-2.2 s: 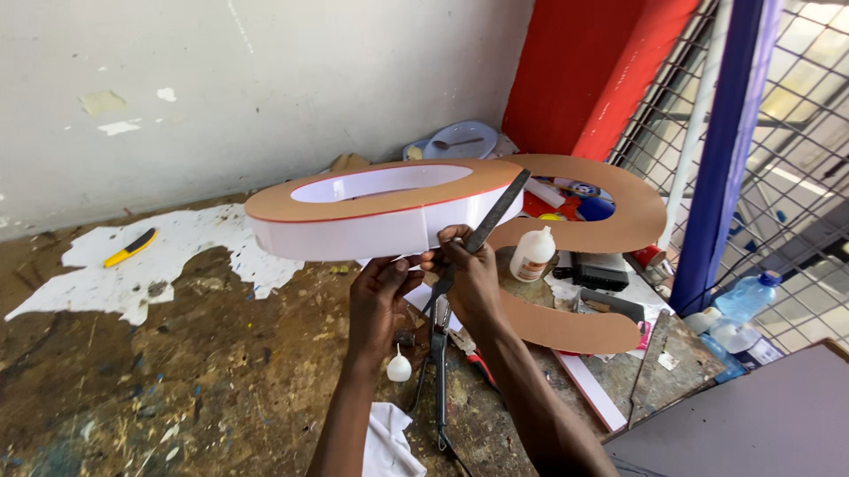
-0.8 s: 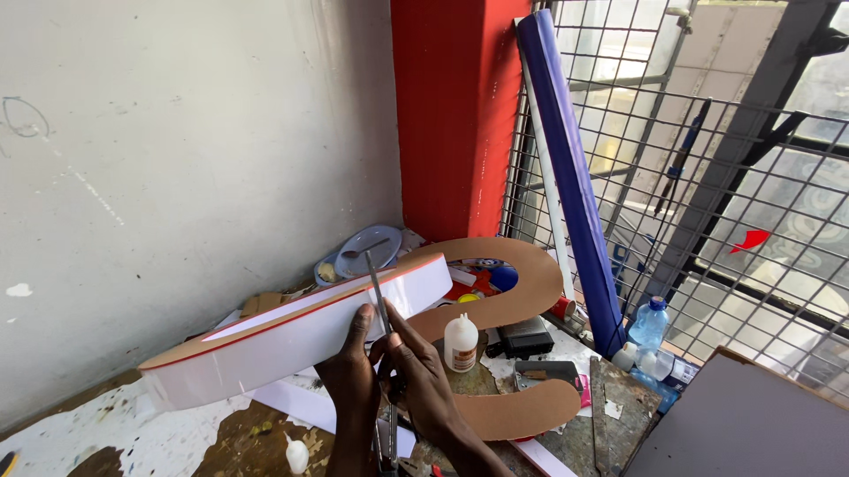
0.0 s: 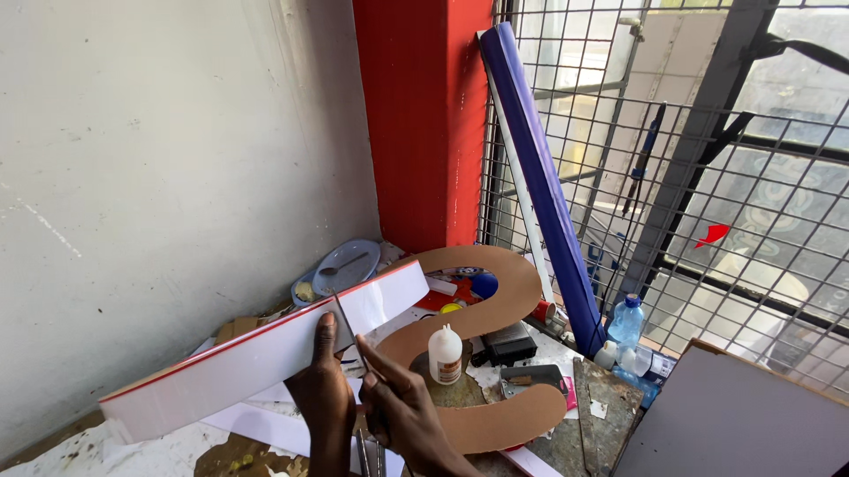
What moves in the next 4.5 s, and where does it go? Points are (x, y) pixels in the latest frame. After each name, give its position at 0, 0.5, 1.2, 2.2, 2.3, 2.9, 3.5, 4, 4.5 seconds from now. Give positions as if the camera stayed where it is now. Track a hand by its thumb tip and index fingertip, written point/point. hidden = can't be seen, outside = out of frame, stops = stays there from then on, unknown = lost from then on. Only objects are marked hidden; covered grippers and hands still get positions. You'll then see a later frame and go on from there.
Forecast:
large letter O with brown face and white sides: (272, 351) (261, 357) (256, 358) (246, 354) (248, 360) (244, 363) (251, 359) (258, 358) (259, 359)
flat metal hand file: (356, 342) (339, 328) (323, 351) (312, 350) (316, 335) (385, 298) (369, 311) (319, 356) (312, 327)
left hand: (332, 321)/(314, 315) (319, 334)/(305, 327) (304, 340)/(304, 331) (294, 339)/(298, 333) (296, 332)/(314, 335) (282, 349)/(291, 347) (278, 344)/(288, 352) (309, 353)/(308, 358) (304, 351)/(303, 340)
right hand: (368, 372)/(365, 332) (352, 372)/(346, 333) (334, 387)/(328, 345) (324, 393)/(319, 351) (326, 382)/(321, 341) (376, 346)/(351, 324) (365, 385)/(361, 351) (339, 426)/(340, 374) (330, 397)/(332, 359)

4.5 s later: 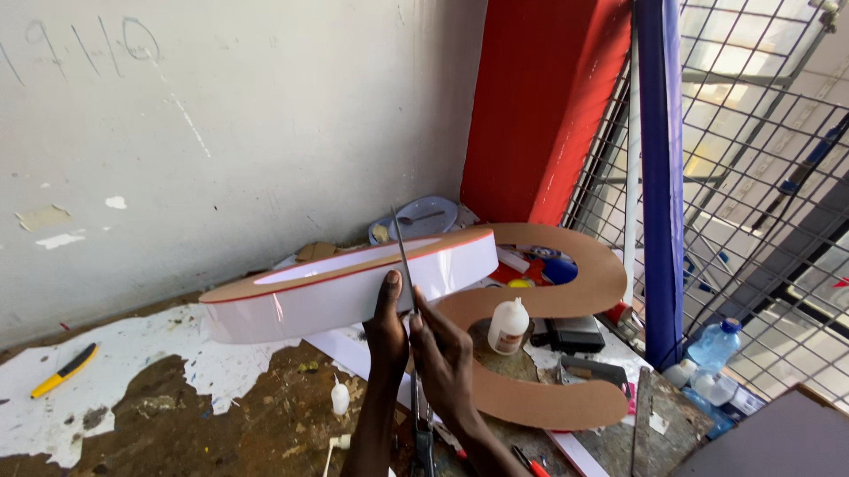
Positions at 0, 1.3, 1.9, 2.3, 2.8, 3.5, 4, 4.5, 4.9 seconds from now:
large letter O with brown face and white sides: (349, 282) (344, 274) (343, 284) (343, 273) (341, 274) (337, 269) (335, 275) stops
flat metal hand file: (406, 265) (399, 257) (406, 291) (411, 249) (407, 249) (410, 280) (406, 281) (389, 263) (395, 291)
left hand: (390, 285)/(388, 276) (386, 273)/(396, 276) (391, 284)/(392, 263) (391, 267)/(401, 265) (388, 262)/(395, 256) (392, 246)/(404, 242) (390, 258)/(402, 258) (371, 271)/(384, 266) (374, 255)/(385, 270)

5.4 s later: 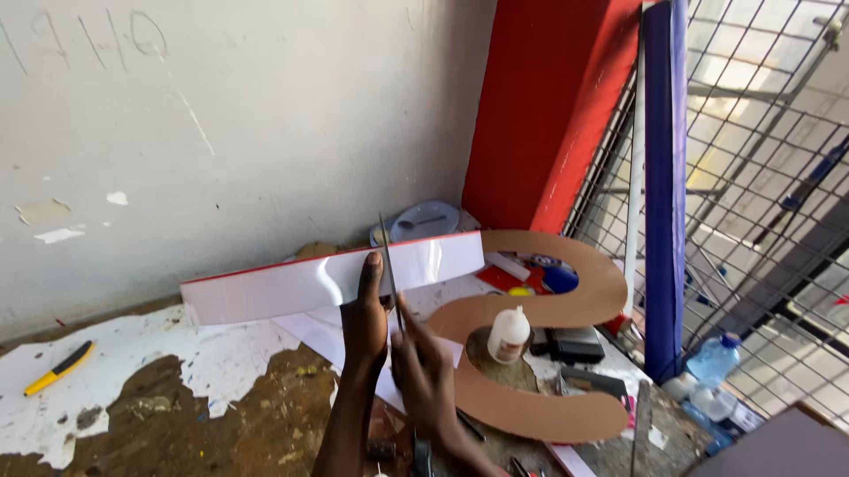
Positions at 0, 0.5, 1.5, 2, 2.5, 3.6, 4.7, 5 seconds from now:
large letter O with brown face and white sides: (333, 278) (336, 276) (333, 283) (329, 287) (328, 283) (331, 284) (329, 289) (328, 304)
flat metal hand file: (391, 274) (400, 247) (401, 290) (396, 287) (391, 256) (397, 262) (454, 296) (444, 343)
left hand: (377, 269)/(387, 264) (388, 269)/(404, 277) (386, 266)/(396, 262) (382, 280)/(393, 270) (385, 284)/(393, 277) (380, 273)/(388, 265) (376, 295)/(372, 297) (361, 320)/(331, 311)
right hand: (398, 342)/(402, 303) (409, 331)/(412, 297) (409, 338)/(413, 298) (404, 346)/(407, 305) (402, 340)/(405, 299) (405, 331)/(404, 295) (454, 333)/(434, 348) (414, 340)/(410, 353)

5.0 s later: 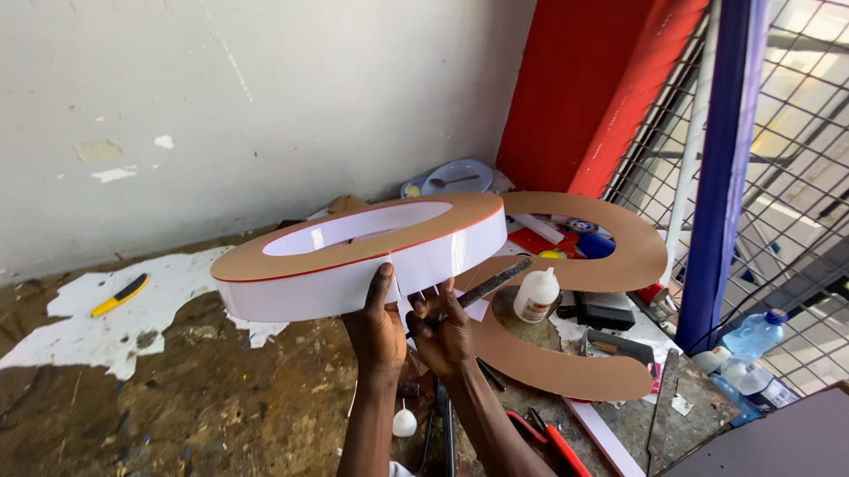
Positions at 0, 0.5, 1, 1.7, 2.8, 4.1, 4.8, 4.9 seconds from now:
flat metal hand file: (471, 295) (486, 290) (486, 304) (496, 321) (494, 328) (431, 245) (421, 242) (420, 253)
left hand: (393, 264)/(363, 255) (396, 274)/(359, 268) (386, 289)/(347, 285) (382, 305)/(330, 305) (392, 304)/(323, 306) (401, 235)/(404, 253) (408, 250)/(400, 228) (411, 239)/(394, 220)
right hand: (442, 291)/(437, 303) (429, 286)/(435, 297) (423, 308)/(424, 318) (425, 324)/(422, 340) (424, 336)/(425, 333) (438, 299)/(443, 257) (427, 298)/(429, 259) (427, 298)/(429, 260)

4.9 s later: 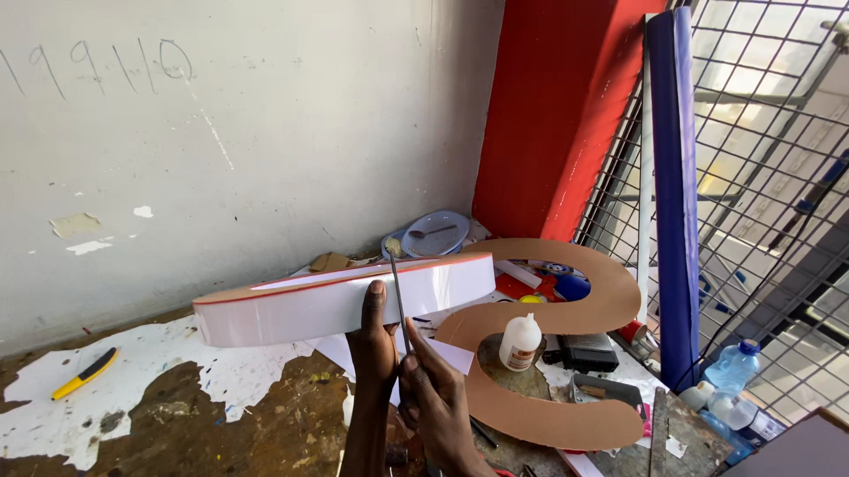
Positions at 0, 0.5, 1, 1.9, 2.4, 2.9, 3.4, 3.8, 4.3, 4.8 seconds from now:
flat metal hand file: (401, 311) (394, 318) (393, 303) (399, 321) (401, 303) (407, 288) (409, 276) (413, 312) (402, 304) (455, 388)
left hand: (391, 297)/(374, 279) (375, 297)/(376, 296) (372, 302)/(377, 313) (381, 297)/(384, 285) (380, 299)/(383, 285) (388, 299)/(390, 286) (379, 282)/(385, 281) (388, 281)/(400, 278) (377, 281)/(384, 274) (356, 281)/(362, 277)
right hand: (410, 358)/(409, 318) (404, 362)/(403, 321) (402, 364)/(401, 324) (410, 361)/(411, 320) (410, 362)/(409, 322) (415, 362)/(416, 323) (413, 349)/(415, 309) (420, 351)/(421, 312) (413, 350)/(413, 309) (462, 427)/(458, 392)

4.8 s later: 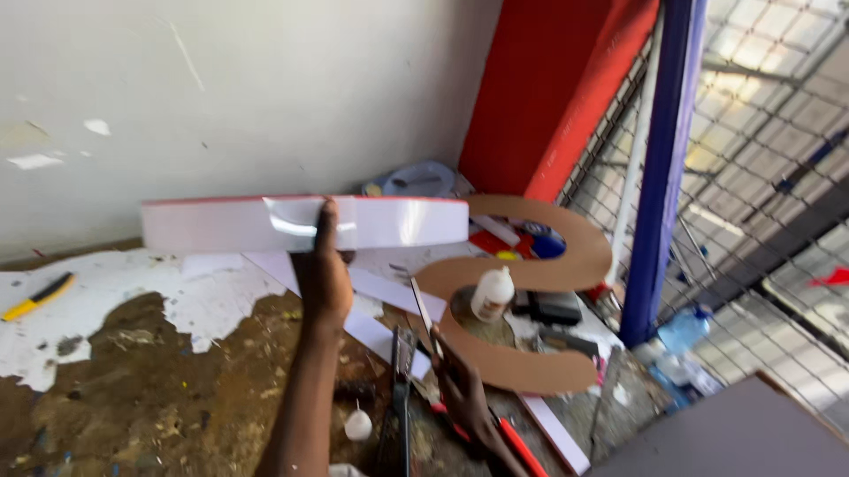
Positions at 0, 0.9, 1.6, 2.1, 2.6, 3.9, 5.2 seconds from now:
large letter O with brown face and white sides: (306, 224) (311, 257) (309, 261) (305, 262) (306, 264) (303, 260) (306, 257)
left hand: (334, 214)/(341, 212) (348, 308)/(317, 281) (343, 316)/(293, 303) (344, 315)/(293, 307) (361, 333)/(319, 332) (336, 333)/(330, 326) (367, 333)/(349, 324)
right hand: (432, 365)/(431, 333) (356, 299)/(359, 273) (346, 317)/(362, 280) (349, 325)/(367, 288) (354, 335)/(360, 310) (352, 339)/(338, 303) (364, 310)/(359, 308)

